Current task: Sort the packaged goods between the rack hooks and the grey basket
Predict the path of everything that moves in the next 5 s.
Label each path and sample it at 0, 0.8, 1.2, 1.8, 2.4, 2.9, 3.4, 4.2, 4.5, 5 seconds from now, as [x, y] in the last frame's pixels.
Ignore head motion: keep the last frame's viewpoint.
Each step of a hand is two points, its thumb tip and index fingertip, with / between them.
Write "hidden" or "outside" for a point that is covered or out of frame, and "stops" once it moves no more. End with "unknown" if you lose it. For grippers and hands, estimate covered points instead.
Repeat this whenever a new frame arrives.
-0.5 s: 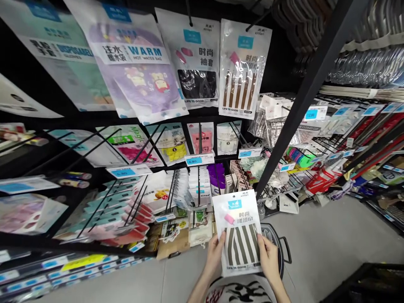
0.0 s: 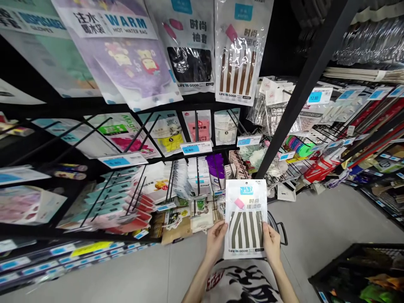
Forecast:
packet with olive-and-white striped bath mitt: [246, 219] [241, 217] [240, 215] [241, 216] [241, 217] [239, 217] [242, 215] [234, 229] stops
right hand: [264, 224]/[265, 236] [261, 223]/[263, 237] [260, 222]/[261, 236] [261, 223]/[263, 237] [261, 223]/[264, 238] [260, 224]/[264, 239] [261, 225]/[264, 239] [253, 230]/[250, 229] stops

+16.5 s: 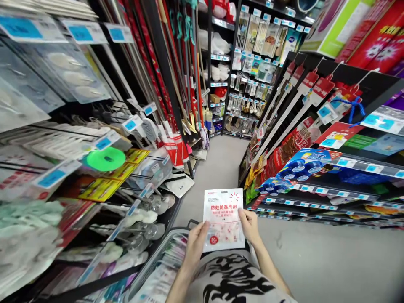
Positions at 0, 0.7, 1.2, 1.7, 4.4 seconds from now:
white and red packet of mothproof tablets: [223, 219] [225, 189] [234, 198] [214, 206] [185, 208]
left hand: [211, 220]/[216, 226] [216, 210]/[203, 197] [225, 229]/[220, 205] [215, 215]/[209, 207] [187, 220]/[179, 209]
right hand: [241, 208]/[247, 220] [239, 190]/[239, 194] [241, 198]/[238, 199] [235, 200]/[232, 202] unknown

